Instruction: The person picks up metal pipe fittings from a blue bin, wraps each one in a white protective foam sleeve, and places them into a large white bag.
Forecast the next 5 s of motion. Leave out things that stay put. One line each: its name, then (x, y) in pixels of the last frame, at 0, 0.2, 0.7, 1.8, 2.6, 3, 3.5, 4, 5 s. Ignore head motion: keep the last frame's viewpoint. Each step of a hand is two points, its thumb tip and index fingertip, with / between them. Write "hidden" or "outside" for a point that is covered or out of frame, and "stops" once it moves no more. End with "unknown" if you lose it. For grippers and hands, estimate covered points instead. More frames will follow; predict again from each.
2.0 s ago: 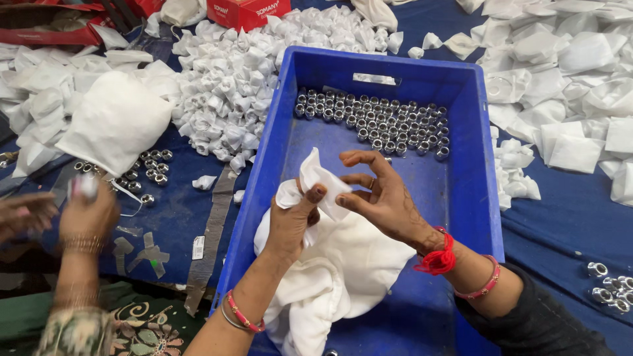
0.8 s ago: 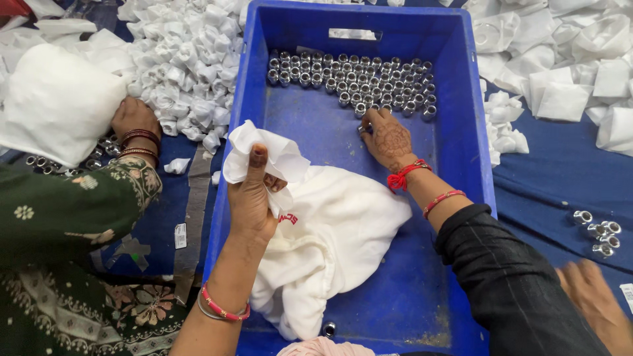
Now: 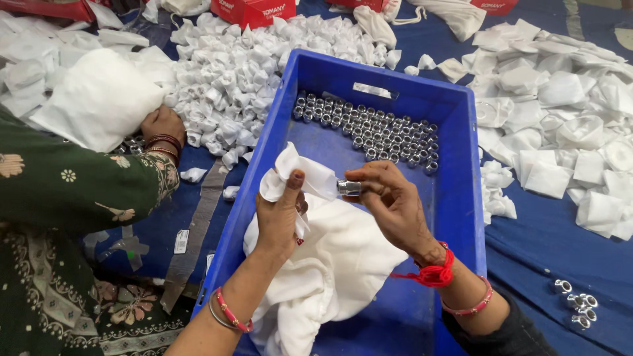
bunch of white foam sleeves: (272, 186) (281, 190) (326, 215) (327, 207) (331, 208) (330, 217) (321, 210) (279, 181) (240, 173)
white foam sleeve: (311, 175) (320, 178) (352, 203) (346, 193) (347, 194) (347, 204) (336, 200) (342, 232) hidden
left hand: (300, 173)/(293, 175) (312, 179)/(305, 183) (363, 223)/(357, 204) (349, 203)/(343, 185) (352, 207)/(344, 186) (352, 221)/(343, 196) (345, 211)/(329, 179) (296, 172)/(281, 154) (257, 154)/(257, 149)
right hand: (360, 192)/(350, 178) (357, 195)/(358, 185) (344, 205)/(353, 178) (358, 200)/(356, 187) (363, 203)/(363, 187) (361, 212)/(366, 202) (339, 211)/(339, 186) (342, 220)/(339, 232) (356, 171)/(359, 169)

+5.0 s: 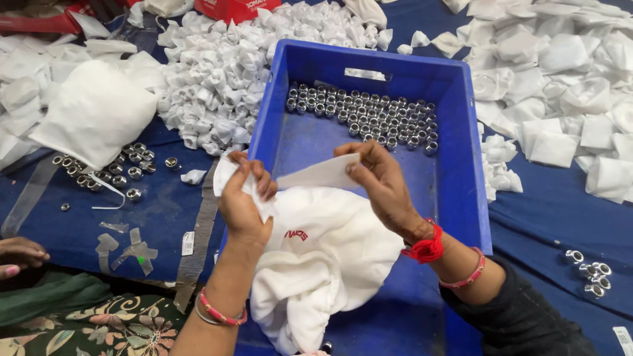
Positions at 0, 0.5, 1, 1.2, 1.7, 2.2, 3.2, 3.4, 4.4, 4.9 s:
bunch of white foam sleeves: (233, 180) (291, 188) (291, 188) (283, 188) (265, 181) (255, 177) (255, 181) (255, 181) (272, 191) (301, 203)
white foam sleeve: (320, 174) (333, 177) (323, 178) (321, 175) (295, 183) (290, 178) (293, 179) (292, 179) (305, 179) (335, 192)
chrome pipe fitting: hidden hidden hidden hidden hidden (386, 143) (333, 182) (337, 195) (333, 202) hidden
left hand: (249, 160)/(248, 154) (324, 187)/(314, 188) (319, 183)/(314, 188) (314, 182)/(307, 182) (285, 168)/(284, 166) (278, 162)/(279, 161) (275, 164)/(276, 166) (275, 165)/(276, 167) (300, 177)/(300, 178) (342, 202)/(335, 192)
right hand: (349, 170)/(352, 167) (339, 186)/(342, 155) (338, 194)/(339, 155) (345, 177)/(347, 139) (405, 142)/(404, 141) (384, 151)/(389, 145) (342, 183)/(325, 167) (338, 199)/(319, 179) (334, 203)/(343, 194) (338, 197)/(360, 165)

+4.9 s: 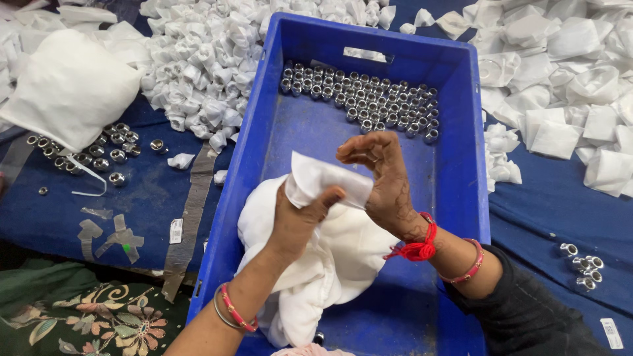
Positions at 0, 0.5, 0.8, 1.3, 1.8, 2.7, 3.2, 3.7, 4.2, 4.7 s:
bunch of white foam sleeves: (296, 192) (303, 192) (280, 180) (279, 183) (304, 197) (302, 192) (321, 216) (300, 201) (294, 205) (319, 201)
white foam sleeve: (332, 180) (350, 191) (321, 186) (310, 194) (338, 186) (322, 185) (338, 203) (316, 186) (308, 189) hidden
left hand: (340, 191)/(332, 180) (320, 192)/(322, 177) (306, 170)/(302, 163) (301, 174)/(296, 162) (322, 192)/(323, 179) (319, 185)/(318, 176) (344, 213)/(342, 201) (319, 193)/(321, 188) (311, 197)/(309, 184) (329, 200)/(315, 170)
right hand: (336, 185)/(360, 151) (344, 181)/(361, 176) (338, 196)/(322, 174) (321, 217)/(303, 180) (331, 195)/(333, 174) (336, 193)/(332, 181) (346, 209)/(363, 203) (339, 206)/(334, 192) (328, 225)/(308, 195) (337, 181)/(328, 181)

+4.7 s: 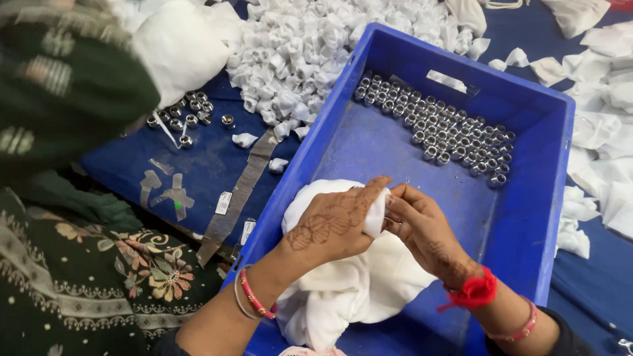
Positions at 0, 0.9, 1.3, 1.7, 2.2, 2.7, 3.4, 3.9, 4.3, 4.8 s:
bunch of white foam sleeves: (376, 213) (326, 170) (319, 169) (329, 171) (343, 189) (316, 168) (353, 184) (352, 179) (361, 183) (340, 170)
white foam sleeve: hidden (346, 190) (353, 192) (377, 181) (389, 190) (387, 198) (388, 187) (392, 193) (408, 190) (383, 176)
left hand: (386, 215)/(379, 182) (349, 173)/(343, 142) (345, 173)/(342, 144) (354, 163)/(354, 163) (379, 191)/(370, 188) (351, 166)/(352, 171) (395, 198)/(374, 196) (392, 194)/(379, 191) (395, 202)/(392, 192) (368, 174)/(364, 164)
right hand: (393, 199)/(383, 197) (358, 217)/(363, 203) (374, 212)/(382, 189) (412, 178)/(407, 182) (417, 172)/(409, 175) (405, 188)/(402, 180) (390, 213)/(398, 163) (411, 192)/(414, 171) (424, 187)/(424, 174) (426, 169)/(427, 153)

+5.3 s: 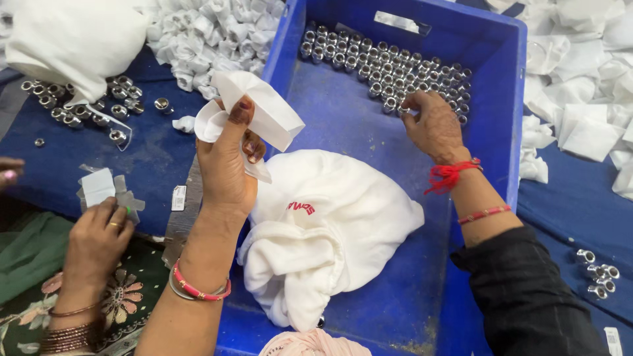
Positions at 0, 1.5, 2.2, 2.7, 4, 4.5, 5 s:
bunch of white foam sleeves: (212, 123) (251, 133) (296, 155) (316, 161) (308, 158) (306, 160) (303, 164)
white foam sleeve: (265, 109) (297, 116) (333, 135) (376, 154) (343, 147) (328, 153) (328, 161)
chrome pipe fitting: (405, 110) (344, 143) hidden hidden hidden hidden hidden
left hand: (246, 106)/(241, 99) (276, 118)/(278, 120) (341, 155)/(325, 136) (354, 185)/(343, 156) (323, 149)/(325, 139) (323, 152)/(327, 142) (322, 157)/(325, 151)
right hand: (404, 113)/(405, 101) (347, 140)/(341, 127) (345, 144)/(370, 110) (361, 145)/(379, 138) (336, 157)/(338, 139) (334, 159)/(332, 142) (334, 165)/(345, 155)

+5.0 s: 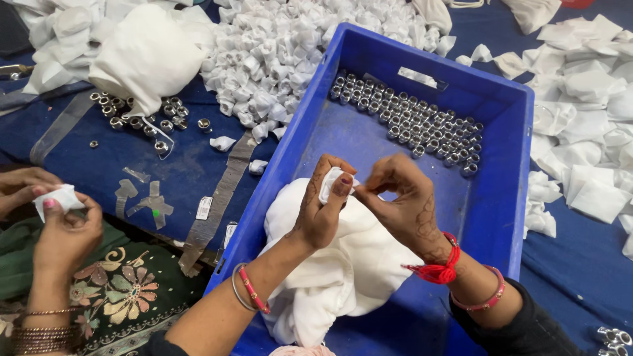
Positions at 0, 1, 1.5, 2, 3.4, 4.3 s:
bunch of white foam sleeves: (331, 184) (330, 173) (295, 141) (324, 163) (306, 159) (327, 175)
white foam sleeve: (353, 184) (366, 172) hidden hidden hidden hidden
white foam sleeve: hidden hidden hidden (350, 177) (354, 191) (358, 173)
left hand: (349, 179)/(351, 175) (354, 171)/(338, 151) (320, 146)/(314, 131) (348, 164)/(346, 136) (345, 165)/(344, 153) (358, 182)/(354, 178)
right hand: (358, 188)/(368, 180) (364, 190)/(357, 175) (369, 126)/(373, 85) (356, 181)/(360, 174) (375, 188)/(374, 180) (377, 181)/(380, 164)

